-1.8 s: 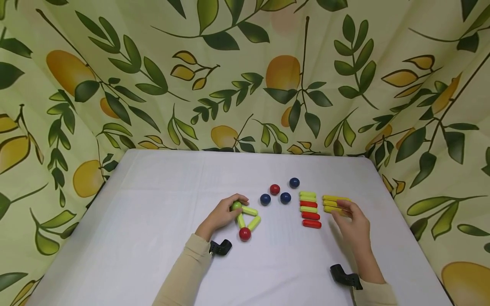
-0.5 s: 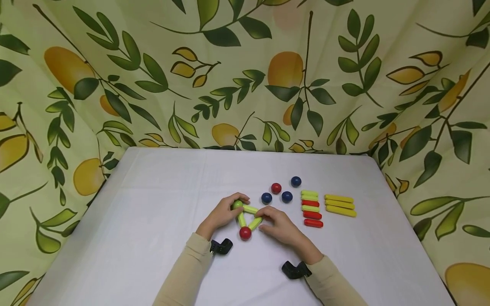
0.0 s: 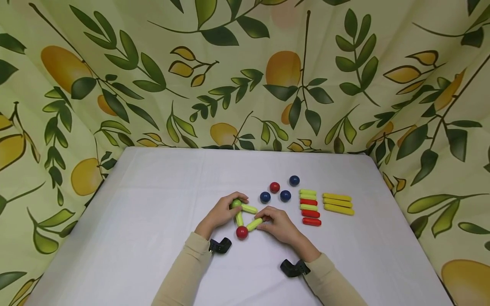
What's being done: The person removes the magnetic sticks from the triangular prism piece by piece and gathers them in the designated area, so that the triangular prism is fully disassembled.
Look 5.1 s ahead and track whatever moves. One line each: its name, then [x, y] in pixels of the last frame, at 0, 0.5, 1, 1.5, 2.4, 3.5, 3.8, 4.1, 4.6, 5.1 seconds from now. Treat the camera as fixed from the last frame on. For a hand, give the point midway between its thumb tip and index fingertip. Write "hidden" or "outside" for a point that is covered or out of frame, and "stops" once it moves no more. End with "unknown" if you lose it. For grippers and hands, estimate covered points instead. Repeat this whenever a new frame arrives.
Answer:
short lime-green magnetic stick: [254, 224] [261, 217] [294, 226] [312, 228] stops
right hand: [258, 225] [267, 219] [301, 227] [322, 231] [311, 223] [251, 210] stops

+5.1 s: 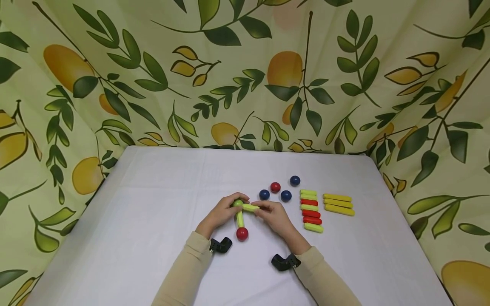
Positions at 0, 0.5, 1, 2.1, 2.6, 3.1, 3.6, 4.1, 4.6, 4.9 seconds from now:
short lime-green magnetic stick: [250, 207] [263, 211] [306, 228] [314, 234] stops
red magnetic ball: [242, 234] [244, 233] [245, 232] [247, 232] [260, 227] [261, 221] [261, 220] [267, 217] [275, 205] [276, 204]
green magnetic ball: [238, 205] [238, 204] [238, 204] [237, 205] [235, 213] stops
left hand: [248, 204] [249, 205] [249, 206] [243, 209] [244, 217] [245, 218] [246, 217] [244, 216] stops
right hand: [255, 209] [268, 214] [312, 231] [330, 231] [313, 219] [263, 220] [260, 221] [267, 217] [276, 205] [277, 204]

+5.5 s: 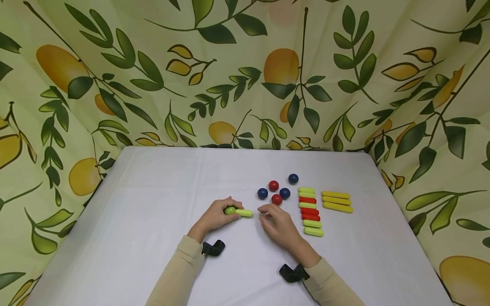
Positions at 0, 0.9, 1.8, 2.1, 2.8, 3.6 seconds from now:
short lime-green magnetic stick: [244, 212] [253, 216] [287, 216] [312, 234] [315, 237] [314, 238]
green magnetic ball: [230, 211] [239, 215] [239, 213] [240, 212] [240, 213] hidden
right hand: [262, 217] [260, 219] [295, 220] [320, 237] [325, 242] unknown

